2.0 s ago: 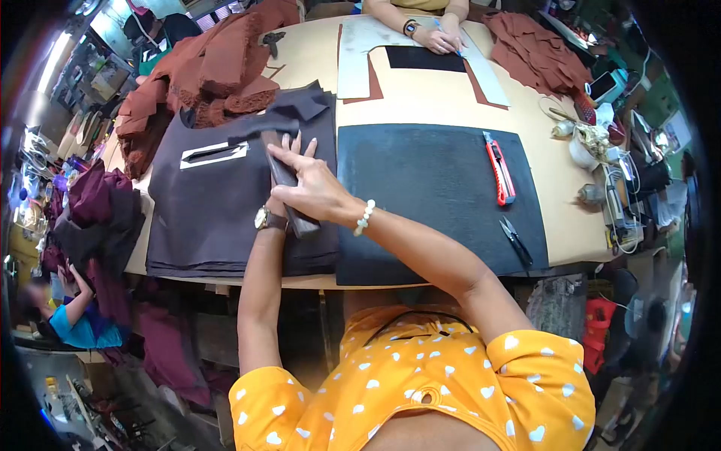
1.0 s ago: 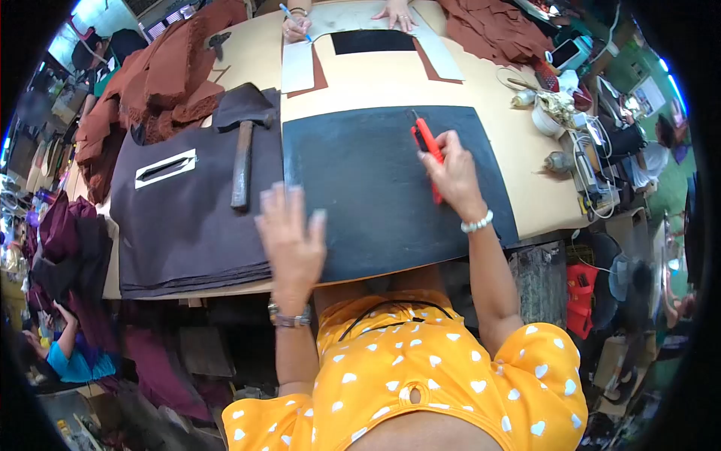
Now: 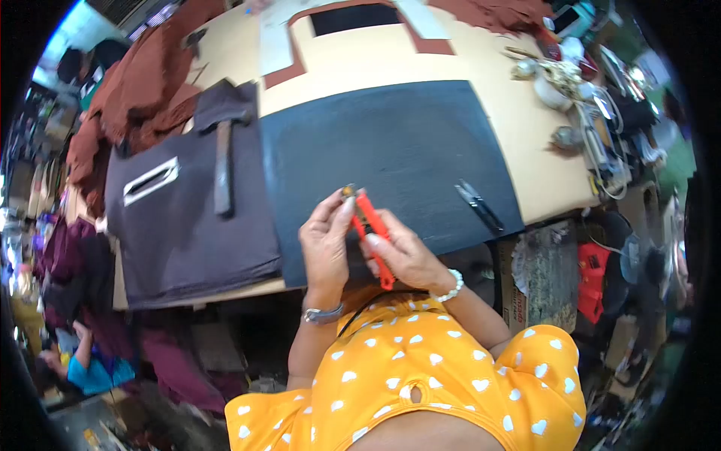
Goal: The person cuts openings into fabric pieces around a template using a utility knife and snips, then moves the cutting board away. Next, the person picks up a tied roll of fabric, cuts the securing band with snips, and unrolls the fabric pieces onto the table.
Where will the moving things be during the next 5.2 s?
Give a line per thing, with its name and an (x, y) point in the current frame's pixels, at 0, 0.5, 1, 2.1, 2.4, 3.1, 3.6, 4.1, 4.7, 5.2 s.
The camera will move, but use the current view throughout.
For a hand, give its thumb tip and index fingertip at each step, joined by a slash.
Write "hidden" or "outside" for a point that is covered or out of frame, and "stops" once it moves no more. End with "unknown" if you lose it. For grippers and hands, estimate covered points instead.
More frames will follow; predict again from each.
red utility knife: (373, 238) (598, 146) (599, 128) (607, 149) stops
black thread snips: (480, 206) (480, 206) (480, 206) (480, 206) (479, 204) (571, 179) (605, 112) (603, 109) hidden hidden
left hand: (347, 202)/(346, 189) (307, 420)/(436, 260) outside (415, 299)/(414, 225) (410, 236)/(410, 210) (410, 236)/(411, 213) (409, 236)/(408, 213) (409, 234)/(409, 213) (319, 234)/(288, 219) (305, 232)/(280, 222)
right hand: (369, 236)/(360, 224) (601, 165)/(609, 154) (605, 131)/(605, 128) (592, 145)/(598, 132) (503, 209)/(509, 199) (574, 188)/(575, 182) (614, 123)/(610, 121) (601, 124)/(601, 119) (488, 172)/(512, 156) (482, 166)/(506, 150)

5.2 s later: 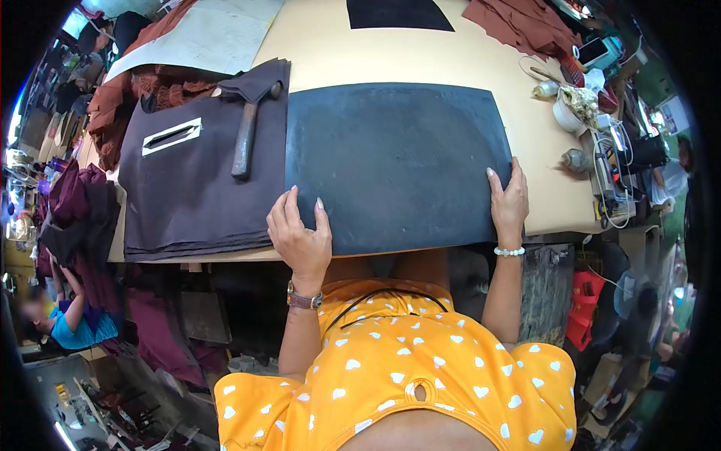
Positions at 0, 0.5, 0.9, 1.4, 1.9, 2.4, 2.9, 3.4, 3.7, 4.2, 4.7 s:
dark cutting board: (399, 167) (400, 163) (401, 163) (402, 162) (410, 159) (412, 171) (413, 227) (424, 236) (518, 264) (566, 367) (502, 314)
left hand: (316, 203)/(294, 189) (314, 201)/(287, 190) (318, 202)/(293, 187) (313, 163)/(297, 145) (347, 186)/(317, 162) (335, 240)/(318, 218) (316, 277)/(301, 267) (307, 261)/(318, 257) (364, 262)/(376, 235) (498, 295)/(502, 306) (496, 299)/(501, 268)
right hand: (492, 170)/(517, 160) (491, 170)/(519, 161) (489, 173)/(519, 164) (499, 190)/(524, 180) (521, 151)/(527, 143) (525, 188)/(545, 177) (517, 266)/(518, 259) (519, 279)/(518, 262) (592, 347)/(607, 316) (581, 440)/(604, 418) (513, 331)/(527, 322)

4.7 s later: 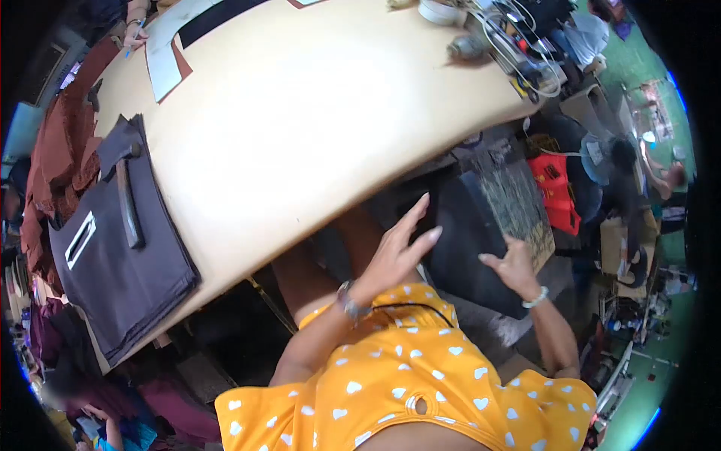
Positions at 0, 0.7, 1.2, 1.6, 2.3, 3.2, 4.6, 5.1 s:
wooden-handled hammer: (126, 198) (126, 198) (126, 198) (126, 198) (126, 198) (226, 100) (351, 77) (351, 77)
left hand: (434, 237)/(425, 199) (310, 193)/(272, 178) (309, 191)/(276, 184) (312, 192)/(278, 181) (272, 233)/(232, 207) (169, 248)/(135, 253) (130, 341)/(111, 319) (232, 324)/(225, 327)
right hand: (481, 258)/(495, 239) (428, 225)/(429, 222) (424, 230)/(425, 226) (422, 229)/(422, 225) (321, 233)/(316, 228) (221, 118)/(218, 82) (172, 300)/(142, 288) (222, 289)/(183, 245)

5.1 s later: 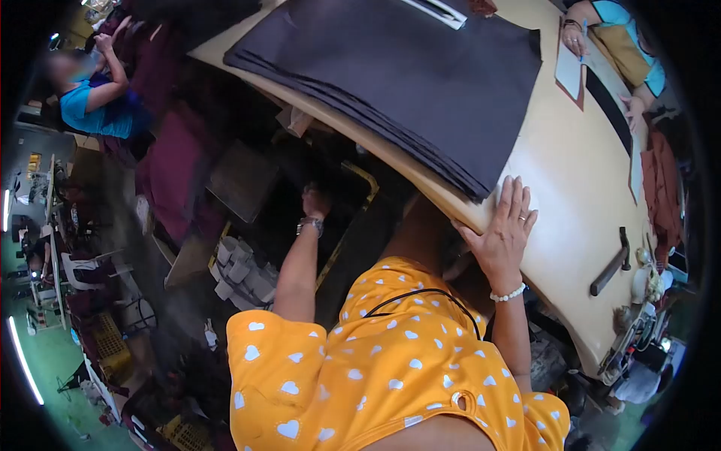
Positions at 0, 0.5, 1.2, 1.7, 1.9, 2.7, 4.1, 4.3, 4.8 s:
tied roll of dark fabric: hidden hidden hidden hidden hidden (331, 186) (283, 221) (272, 233) (419, 211)
left hand: (328, 194)/(319, 186) (355, 203)/(346, 190) (363, 201)/(360, 193) (359, 185)/(352, 177) (359, 185)/(351, 178) (323, 208)/(306, 192) (281, 239)/(261, 230) (266, 241)/(244, 227) (371, 207)/outside
right hand: (461, 224)/(510, 181) (464, 220)/(507, 172) (475, 236)/(512, 181) (470, 227)/(510, 180) (462, 234)/(518, 189) (465, 224)/(507, 175) (515, 212)/(538, 190) (510, 216)/(537, 193) (394, 335)/(434, 209)

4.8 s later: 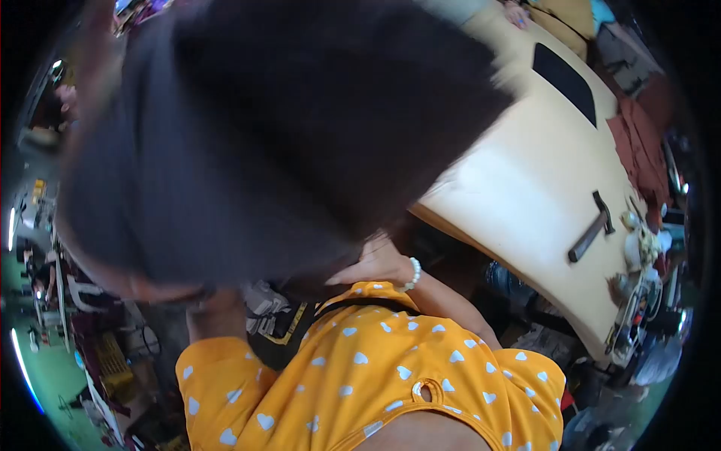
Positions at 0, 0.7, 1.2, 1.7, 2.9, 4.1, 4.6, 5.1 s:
black thread snips: hidden hidden hidden hidden hidden (653, 292) (601, 254) (533, 178)
tied roll of dark fabric: (287, 141) (500, 160) (500, 156) (490, 203) (518, 163) (527, 160) (517, 159) (509, 146)
left hand: (194, 88)/(200, 48) (510, 175)/(496, 123) (503, 168)/(468, 135) (476, 240)/(474, 168) (535, 187)/(536, 140) (525, 180)/(505, 131) (510, 190)/(468, 149) (474, 159)/(473, 147)
right hand: (329, 283)/(353, 175) (512, 212)/(517, 195) (517, 192)/(516, 172) (570, 146)/(552, 140) (508, 256)/(517, 238) (650, 299)/(649, 302) (599, 271)/(599, 253) (527, 169)/(523, 162)

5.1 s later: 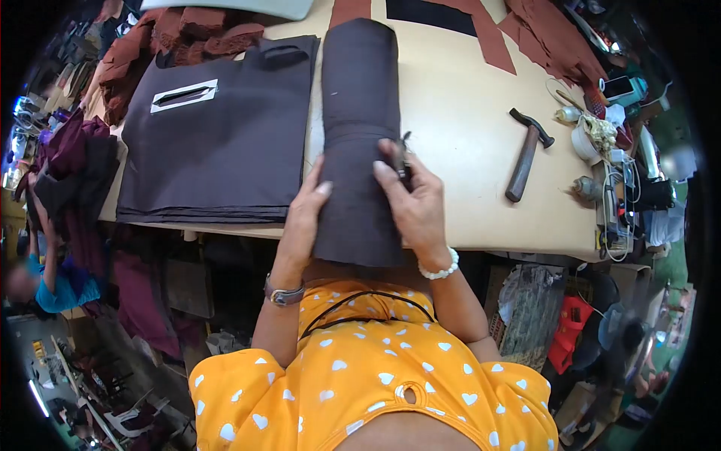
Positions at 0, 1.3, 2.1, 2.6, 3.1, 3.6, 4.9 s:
black thread snips: (403, 161) (457, 191) (443, 151) (444, 146) (443, 148) (437, 147) (445, 146)
tied roll of dark fabric: (360, 141) (411, 144) stops
left hand: (324, 182)/(330, 159) (436, 136)/(427, 120) (419, 109)/(418, 116) (422, 110)/(424, 116) (420, 109)/(420, 118) (416, 108)/(415, 116) (414, 103)/(415, 110)
right hand: (387, 160)/(386, 147) (452, 195)/(456, 161) (438, 154)/(447, 141) (439, 150)/(444, 137) (437, 151)/(441, 140) (433, 150)/(437, 140) (439, 146)/(445, 133)

